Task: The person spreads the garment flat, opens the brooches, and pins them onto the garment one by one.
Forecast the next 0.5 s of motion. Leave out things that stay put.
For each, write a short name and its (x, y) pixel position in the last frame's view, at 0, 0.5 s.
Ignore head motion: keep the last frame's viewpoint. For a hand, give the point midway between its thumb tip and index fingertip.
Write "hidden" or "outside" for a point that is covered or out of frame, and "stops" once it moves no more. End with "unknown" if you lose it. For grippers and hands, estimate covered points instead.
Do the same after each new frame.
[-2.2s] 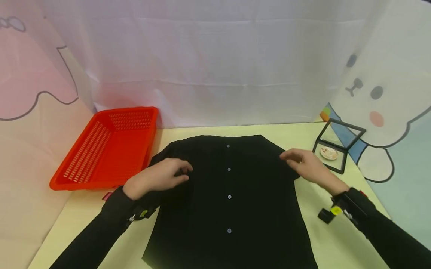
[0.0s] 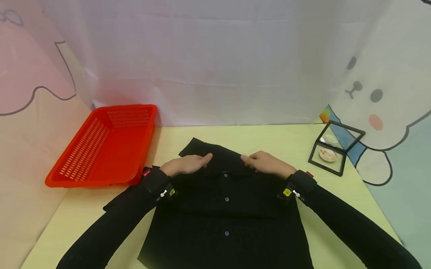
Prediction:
left hand: (209, 165) (203, 153)
right hand: (242, 165) (244, 156)

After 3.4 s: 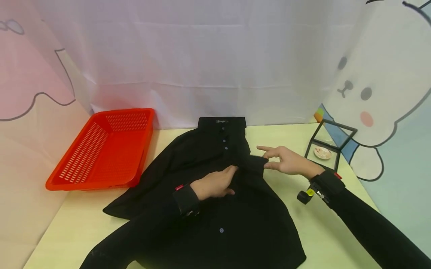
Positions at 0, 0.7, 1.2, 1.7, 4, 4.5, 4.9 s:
black button-up shirt: (222, 196) (218, 193) (217, 193) (217, 193) (205, 196) stops
left hand: (237, 181) (207, 172) (205, 171) (202, 176) (186, 202) (205, 219) (208, 199)
right hand: (261, 166) (287, 136) (292, 152) (287, 163) unknown

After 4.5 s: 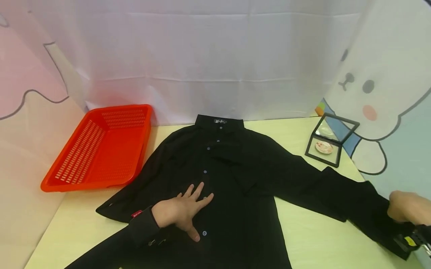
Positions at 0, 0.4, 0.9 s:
left hand: (207, 217) (209, 197) (215, 173)

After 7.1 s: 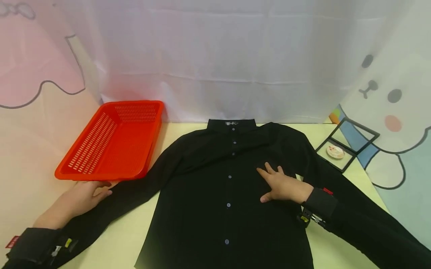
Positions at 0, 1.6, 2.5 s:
left hand: (110, 195) (204, 143) (210, 137)
right hand: (258, 184) (264, 176) unknown

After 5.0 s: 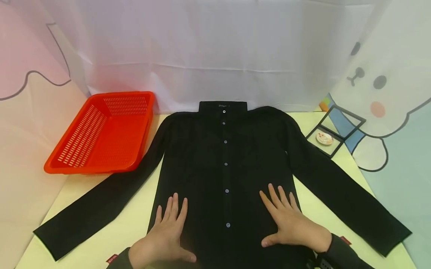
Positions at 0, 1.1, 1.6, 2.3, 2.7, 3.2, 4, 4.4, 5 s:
round cream brooch: (324, 138) (324, 138) (324, 138) (324, 138) (324, 138) (322, 139) (320, 139) (301, 136) (262, 159)
left hand: (191, 228) (195, 217) (200, 193) (212, 165) unknown
right hand: (259, 216) (264, 209) (267, 181) (266, 158) (296, 140) (317, 133) (317, 136) (296, 132) (257, 157)

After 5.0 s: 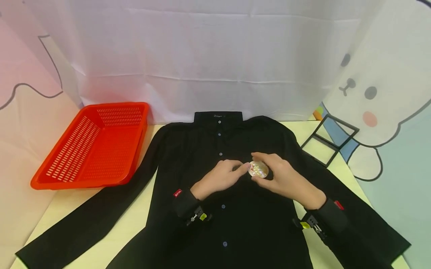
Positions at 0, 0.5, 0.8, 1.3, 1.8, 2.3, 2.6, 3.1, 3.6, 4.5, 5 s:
round cream brooch: (258, 170) (243, 180) (238, 180) (230, 180) (224, 181) (224, 178) (224, 177) (225, 181) (225, 183) (225, 187) (220, 172)
left hand: (247, 168) (240, 179) (235, 180) (228, 176) (222, 177) (224, 176) (224, 175) (226, 179) (226, 179) (227, 182) (220, 169)
right hand: (253, 167) (238, 180) (238, 178) (231, 180) (223, 182) (221, 185) (223, 183) (226, 183) (225, 182) (224, 183) (224, 168)

